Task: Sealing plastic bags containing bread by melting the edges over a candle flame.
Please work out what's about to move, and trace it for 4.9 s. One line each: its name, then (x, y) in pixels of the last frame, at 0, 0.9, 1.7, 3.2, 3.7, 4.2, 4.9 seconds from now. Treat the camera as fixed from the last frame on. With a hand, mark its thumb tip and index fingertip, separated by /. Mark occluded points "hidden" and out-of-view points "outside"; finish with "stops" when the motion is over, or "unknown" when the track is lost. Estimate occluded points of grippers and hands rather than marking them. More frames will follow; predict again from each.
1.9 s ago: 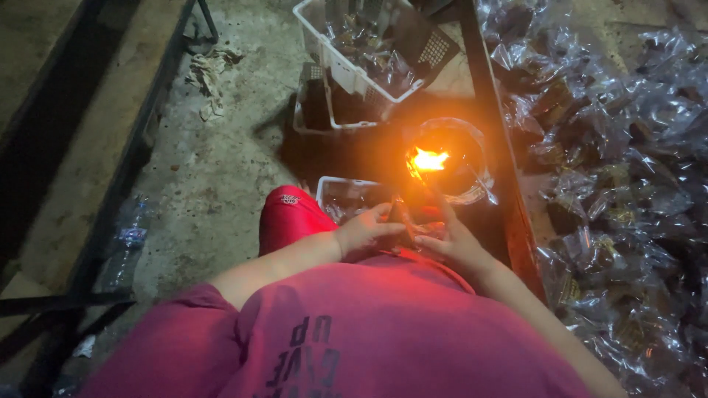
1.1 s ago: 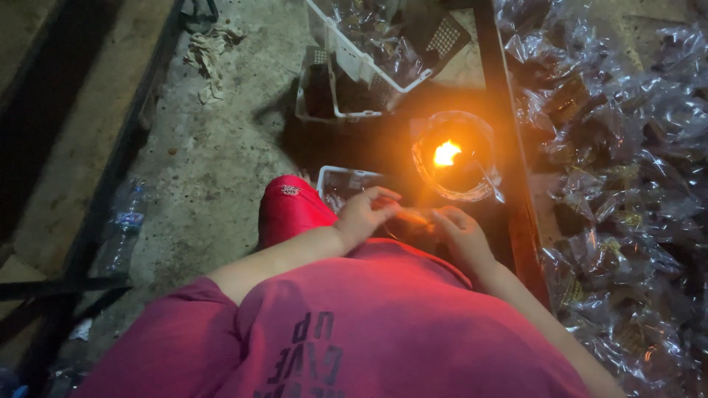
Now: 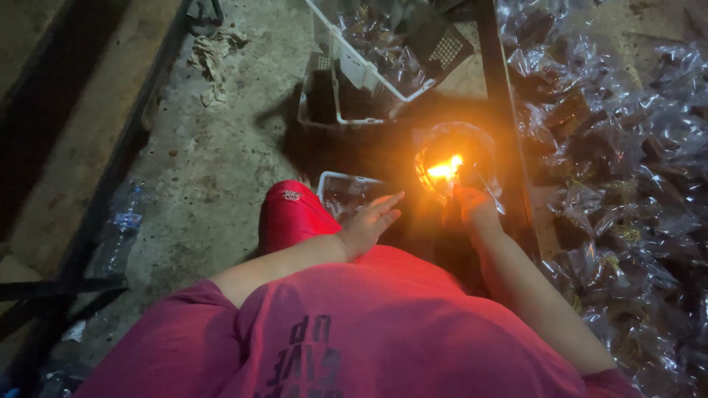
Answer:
clear plastic bag of bread: (447, 205) (394, 211) hidden hidden hidden hidden hidden
clear plastic bag of bread: hidden hidden (418, 230) (417, 236) (430, 202) (427, 223) hidden
left hand: (398, 212)/(402, 195) (399, 223)/(387, 195) (407, 218)/(411, 214) (419, 246)/(417, 232) (396, 201)/(396, 176) (408, 228)/(404, 241) (398, 224)/(394, 203)
right hand: (430, 187)/(428, 197) (504, 202)/(504, 208) (460, 226)/(475, 189) (414, 215)/(410, 222) (431, 205)/(428, 208) (435, 207)/(435, 208) (550, 223)/(559, 204)

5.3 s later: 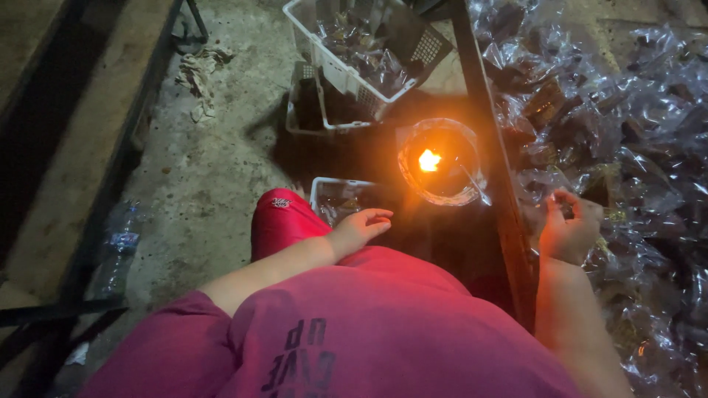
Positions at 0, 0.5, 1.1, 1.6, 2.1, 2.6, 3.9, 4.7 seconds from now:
clear plastic bag of bread: (550, 197) (414, 221) (408, 228) (402, 228) (405, 229) (395, 233) hidden hidden
left hand: (387, 225)/(392, 216) (394, 224)/(393, 207) (388, 215)/(387, 214) (390, 213)/(388, 212) (398, 242)/(400, 231) (389, 207)/(397, 195) (382, 224)/(374, 201) (387, 230)/(389, 219)
right hand: (548, 200)/(554, 196) (442, 217)/(437, 215) (422, 223)/(432, 201) (412, 229)/(420, 217) (425, 209)/(424, 207) (394, 232)/(393, 238) (516, 202)/(524, 201) (575, 236)/(603, 214)

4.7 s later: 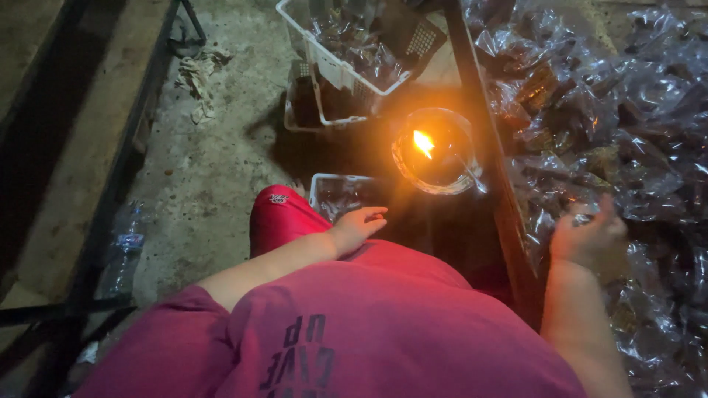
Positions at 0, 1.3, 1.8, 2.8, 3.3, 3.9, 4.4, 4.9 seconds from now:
clear plastic bag of bread: (586, 216) (410, 220) (407, 222) (393, 225) (400, 214) (401, 221) (413, 223) (412, 225)
left hand: (384, 222)/(386, 211) (401, 218)/(396, 196) (409, 223)/(408, 205) (385, 196)/(410, 208) (408, 214)/(407, 196) (406, 232)/(406, 224) (393, 213)/(392, 212) (403, 244)/(402, 223)
right hand: (573, 221)/(601, 198) (430, 216)/(432, 208) (427, 215)/(424, 226) (415, 226)/(416, 224) (416, 222)/(414, 226) (408, 224)/(401, 220) (428, 212)/(433, 197) (411, 221)/(406, 221)

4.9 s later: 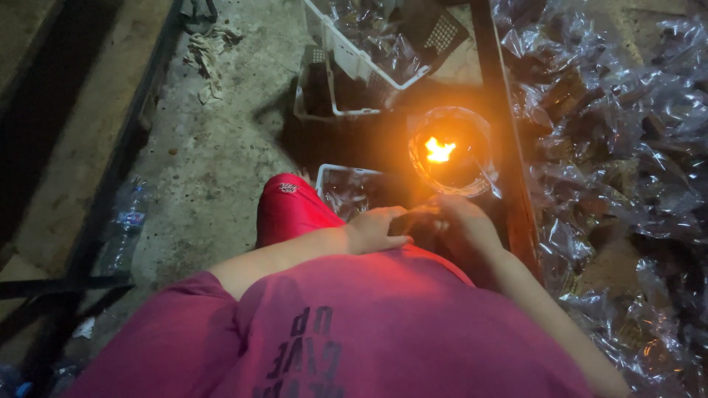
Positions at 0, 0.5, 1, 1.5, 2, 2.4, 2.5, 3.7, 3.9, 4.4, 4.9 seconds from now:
clear plastic bag of bread: (420, 224) (405, 231) (444, 198) (404, 217) hidden hidden hidden hidden hidden hidden hidden
clear plastic bag of bread: hidden hidden hidden hidden (562, 192) (560, 193) (561, 195) (404, 220) (407, 217) (418, 222) (407, 225)
left hand: (409, 243)/(409, 221) (405, 210)/(418, 208) (396, 208)/(399, 208) (403, 217)/(399, 197) (392, 213)/(386, 194) (397, 219)/(400, 208) (397, 220)/(400, 210) (399, 210)/(399, 194) (399, 210)/(401, 201) (400, 208)/(396, 212) (396, 208)/(391, 205)
right hand: (421, 221)/(415, 220) (398, 224)/(402, 222) (446, 182)/(446, 185) (413, 217)/(413, 217) (573, 211)/(590, 186) (557, 205)/(573, 196) (556, 208)/(571, 198) (426, 218)/(425, 216) (427, 220)/(428, 216) (433, 210)/(441, 196) (427, 221)/(429, 224)

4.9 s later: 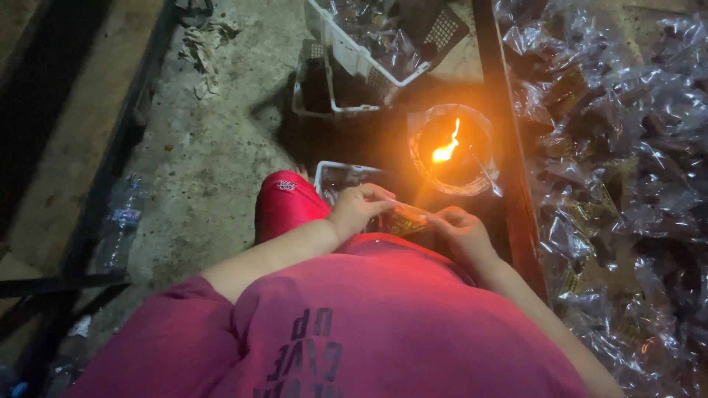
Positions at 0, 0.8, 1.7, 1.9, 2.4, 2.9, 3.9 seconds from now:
clear plastic bag of bread: (407, 221) (411, 224) (433, 204) (406, 206) hidden hidden hidden
clear plastic bag of bread: hidden hidden hidden hidden (558, 172) (517, 188) (421, 218)
left hand: (396, 204)/(391, 201) (411, 222)/(417, 196) (391, 223)/(395, 221) (403, 208)/(403, 198) (380, 193)/(382, 186) (393, 195)/(406, 209) (403, 210)/(399, 212)
right hand: (427, 217)/(429, 221) (398, 215)/(404, 220) (418, 183)/(421, 191) (403, 214)/(403, 214) (551, 183)/(561, 155) (547, 181)/(538, 185) (445, 208)/(469, 180)

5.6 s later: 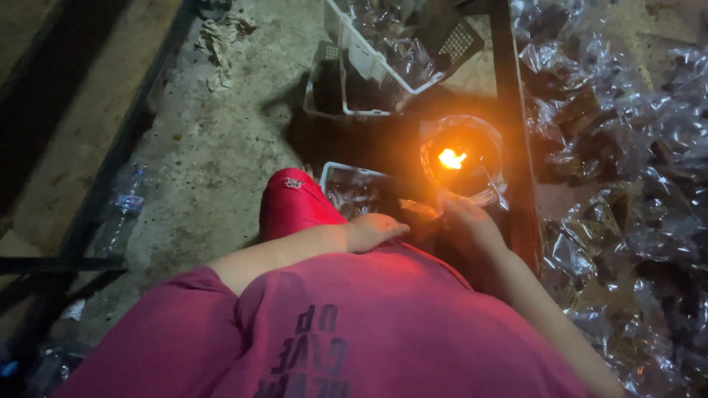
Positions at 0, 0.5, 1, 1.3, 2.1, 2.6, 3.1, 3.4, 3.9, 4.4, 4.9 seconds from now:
clear plastic bag of bread: (426, 219) (404, 212) hidden hidden hidden hidden hidden hidden hidden hidden hidden
clear plastic bag of bread: hidden (594, 225) (601, 212) (510, 219) (414, 225) (416, 234) (416, 226) (418, 228) (417, 230) (447, 196) (413, 210)
left hand: (409, 227)/(405, 232) (405, 225)/(398, 193) (402, 227)/(405, 217) (406, 199)/(420, 216) (409, 223)/(407, 201) (411, 220)/(406, 221) (404, 211)/(401, 207) (415, 234)/(418, 214) (419, 232)/(426, 206) (398, 199)/(402, 190) (410, 220)/(405, 212)
right hand: (435, 202)/(432, 209) (480, 215)/(484, 214) (585, 218)/(587, 213) (487, 221)/(490, 225) (433, 226)/(436, 221) (430, 222)/(428, 209) (423, 222)/(432, 218) (431, 216)/(430, 230) (406, 229)/(410, 225) (459, 184)/(459, 187) (435, 206)/(435, 218)

